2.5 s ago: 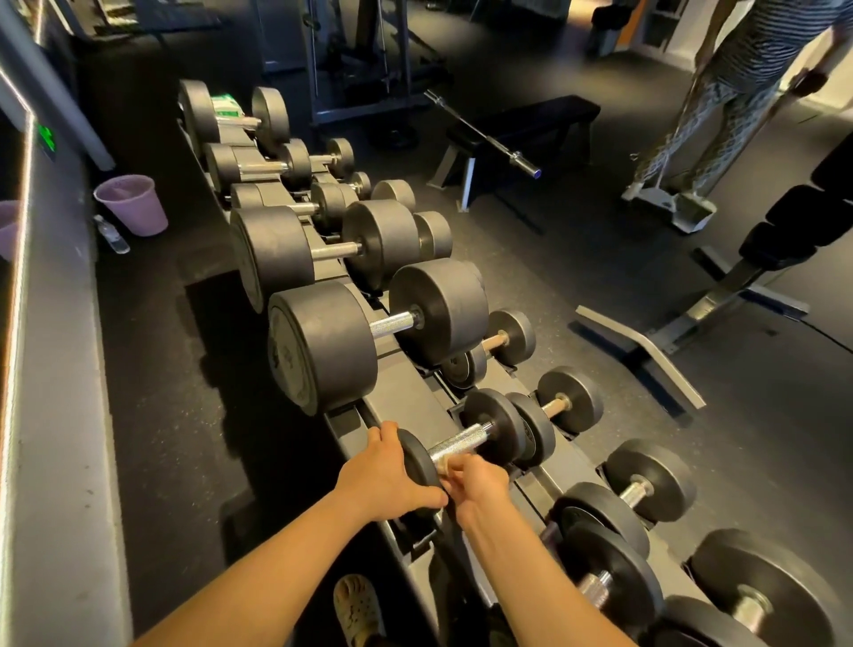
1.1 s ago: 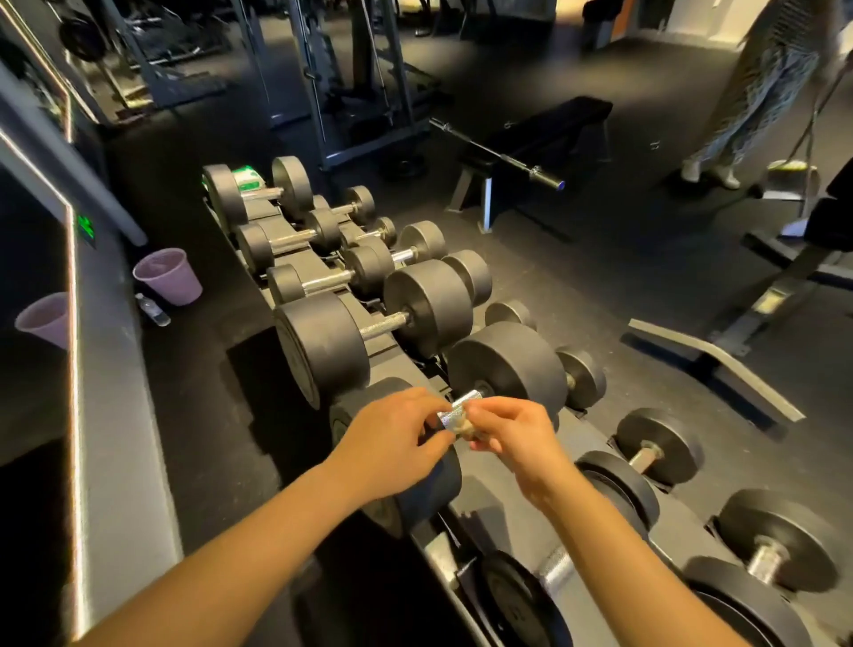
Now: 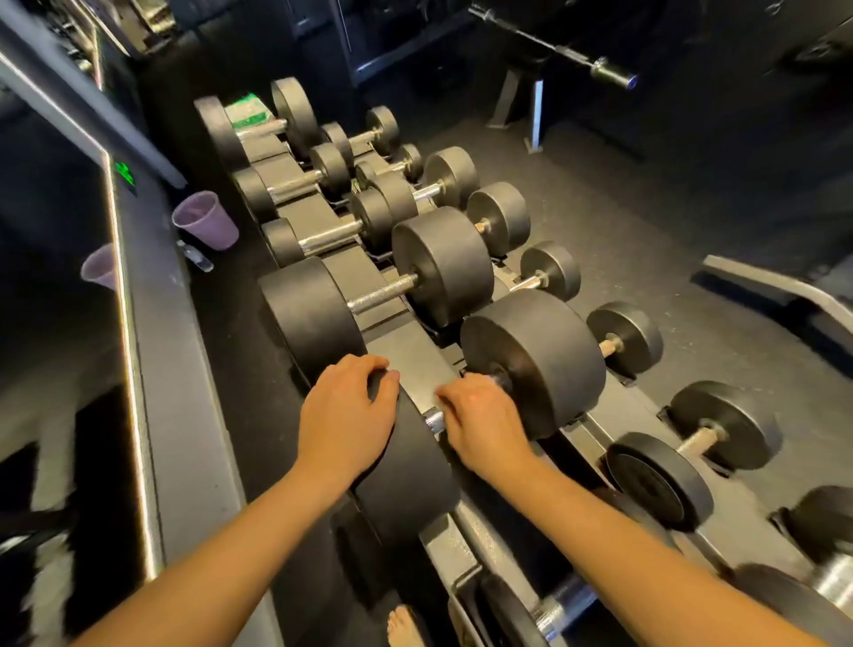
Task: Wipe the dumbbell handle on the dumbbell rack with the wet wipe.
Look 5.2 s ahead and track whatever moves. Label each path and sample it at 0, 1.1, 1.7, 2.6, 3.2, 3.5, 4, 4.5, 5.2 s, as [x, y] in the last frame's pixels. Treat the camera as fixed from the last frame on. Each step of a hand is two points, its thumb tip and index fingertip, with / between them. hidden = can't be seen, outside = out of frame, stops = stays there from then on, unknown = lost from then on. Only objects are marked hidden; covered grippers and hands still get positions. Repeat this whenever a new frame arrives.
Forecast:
crumpled wet wipe: hidden [454, 416] [453, 423] hidden hidden hidden [456, 415] [466, 403] [479, 387]
right hand: [442, 404]/[439, 408] [462, 405]/[466, 410] [444, 429]/[441, 421] [423, 405]/[427, 406] [445, 391]/[451, 393] [413, 409]/[419, 417] [453, 428]/[452, 429] [445, 446]/[450, 434] [486, 387]/[492, 379]

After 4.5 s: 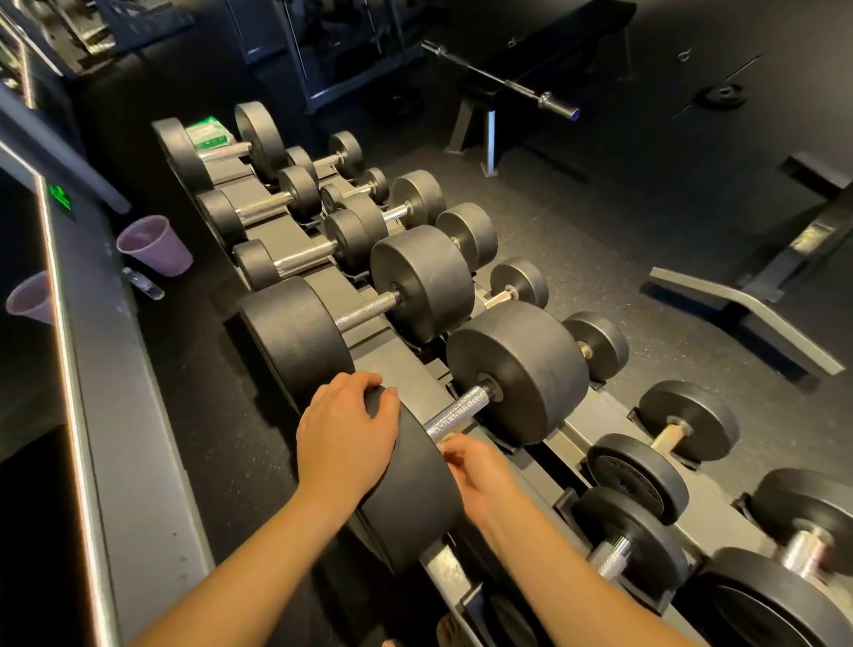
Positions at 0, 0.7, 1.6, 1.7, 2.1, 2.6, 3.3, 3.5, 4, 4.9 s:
crumpled wet wipe: [460, 415] [473, 397] [481, 397] [484, 406] [465, 387] [463, 393] hidden hidden hidden [457, 413]
right hand: [441, 460]/[447, 447] [479, 397]/[484, 389] [485, 401]/[485, 392] [489, 412]/[486, 404] [477, 407]/[469, 383] [464, 391]/[467, 386] [435, 407]/[435, 407] [460, 395]/[459, 383] [463, 392]/[465, 391] [482, 399]/[440, 400]

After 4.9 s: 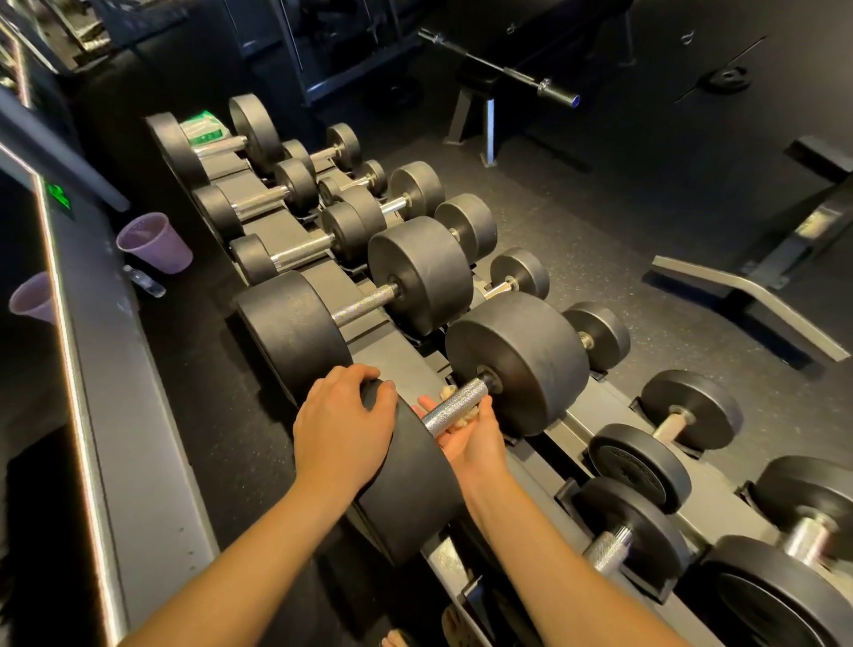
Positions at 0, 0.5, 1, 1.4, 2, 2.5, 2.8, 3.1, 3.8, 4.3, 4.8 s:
crumpled wet wipe: [457, 406] [449, 432] [449, 419] [449, 409] [449, 395] [486, 423] [475, 398] [463, 425] [434, 429] [469, 374] [472, 371]
right hand: [482, 391]/[440, 393] [451, 424]/[446, 429] [456, 409]/[447, 371] [451, 414]/[437, 416] [467, 399]/[459, 391] [492, 428]/[479, 409] [484, 398]/[472, 378] [460, 433]/[446, 416] [440, 431]/[422, 405] [465, 382]/[460, 391] [474, 400]/[477, 386]

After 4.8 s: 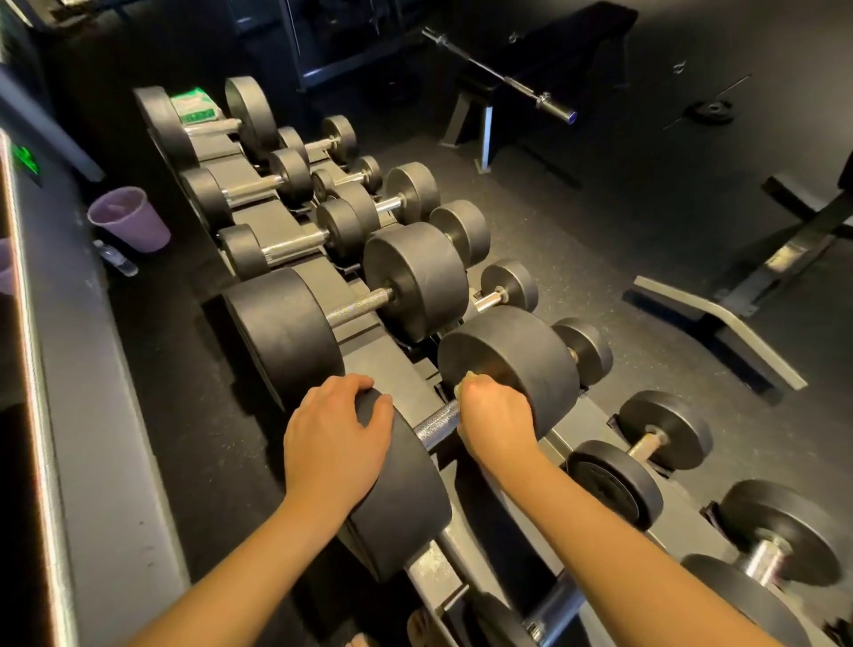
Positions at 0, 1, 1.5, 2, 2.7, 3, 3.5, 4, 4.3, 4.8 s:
crumpled wet wipe: [464, 383] hidden hidden [345, 300] [360, 293] [366, 290] [364, 310] [343, 309] [347, 313] [385, 290]
left hand: [382, 390]/[370, 374] [376, 412]/[377, 379] [324, 372]/[335, 360] [283, 262]/[281, 251] [283, 263]/[287, 259] [287, 261]/[293, 258] [292, 262]/[303, 267] [311, 263]/[293, 276] [353, 296]/[354, 288] [373, 301]/[361, 300]
right hand: [464, 412]/[468, 398] [459, 398]/[460, 395] [410, 403]/[400, 409] [344, 292]/[342, 283] [320, 308]/[319, 316] [363, 289]/[368, 296] [370, 316]/[367, 317] [340, 310]/[344, 316] [350, 315]/[353, 318] [382, 291]/[379, 296]

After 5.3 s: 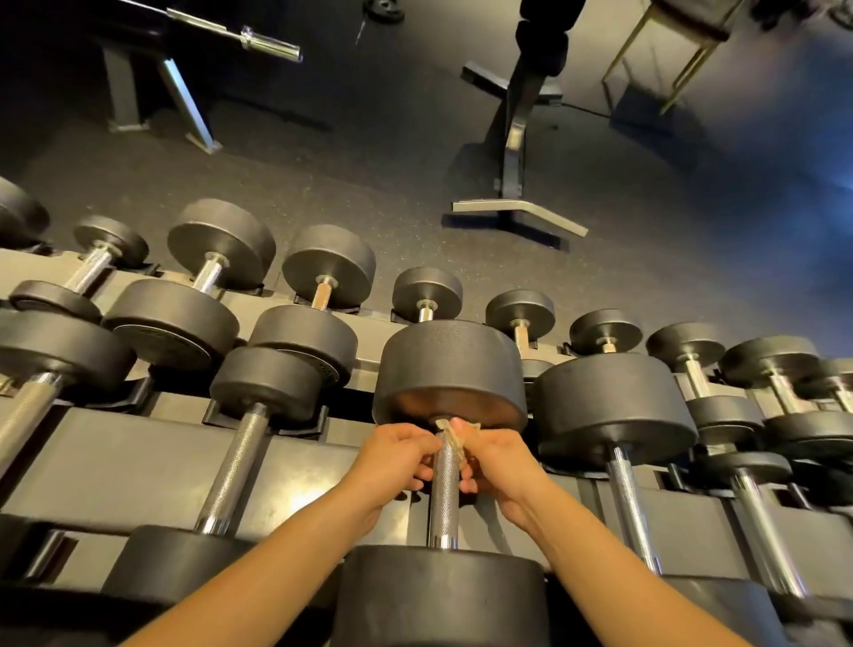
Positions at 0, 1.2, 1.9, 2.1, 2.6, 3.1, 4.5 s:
crumpled wet wipe: [453, 438] [445, 427] [447, 431] [441, 439] [444, 438] [431, 436] [446, 449]
left hand: [439, 437]/[446, 444] [428, 430]/[431, 442] [447, 415]/[444, 445] [422, 424]/[435, 441] [424, 424]/[430, 449] [419, 443]/[420, 455] [439, 428]/[433, 456]
right hand: [452, 419]/[440, 448] [451, 445]/[446, 449] [466, 437]/[460, 455] [465, 445]/[454, 449] [454, 439]/[461, 467] [457, 433]/[437, 443] [460, 440]/[465, 471]

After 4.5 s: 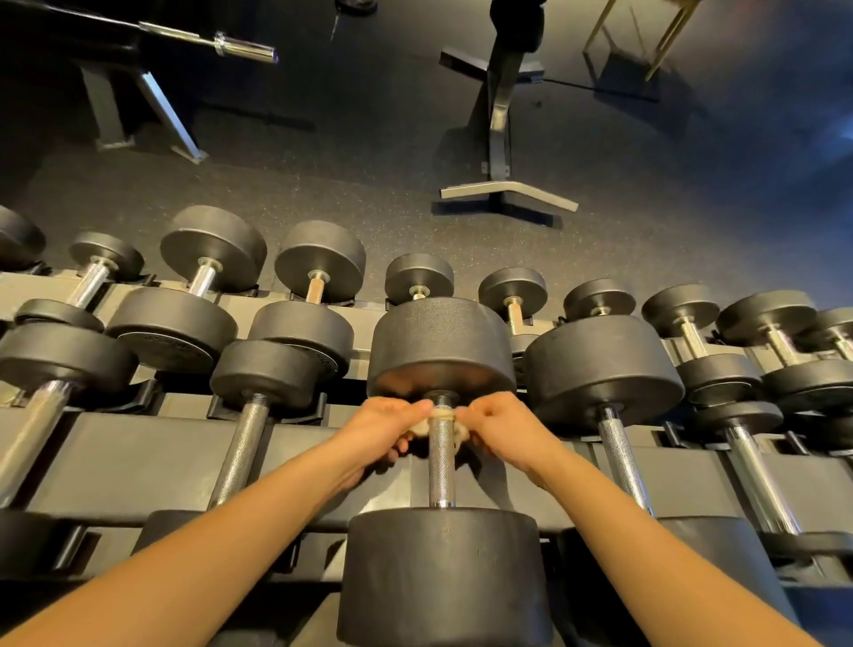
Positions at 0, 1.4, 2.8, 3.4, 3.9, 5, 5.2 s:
crumpled wet wipe: [441, 422] [449, 418] [446, 421] [392, 440] [343, 458] [240, 479] [248, 464]
left hand: [434, 403]/[429, 429] [439, 454]/[433, 473] [392, 470]/[392, 504] [391, 465]/[383, 503] [192, 514]/[187, 505] [138, 512]/[163, 511] [140, 510]/[163, 509]
right hand: [454, 412]/[460, 440] [459, 409]/[454, 433] [438, 409]/[461, 423] [436, 437]/[417, 416] [334, 465]/[345, 464] [254, 471]/[264, 474] [267, 442]/[278, 440]

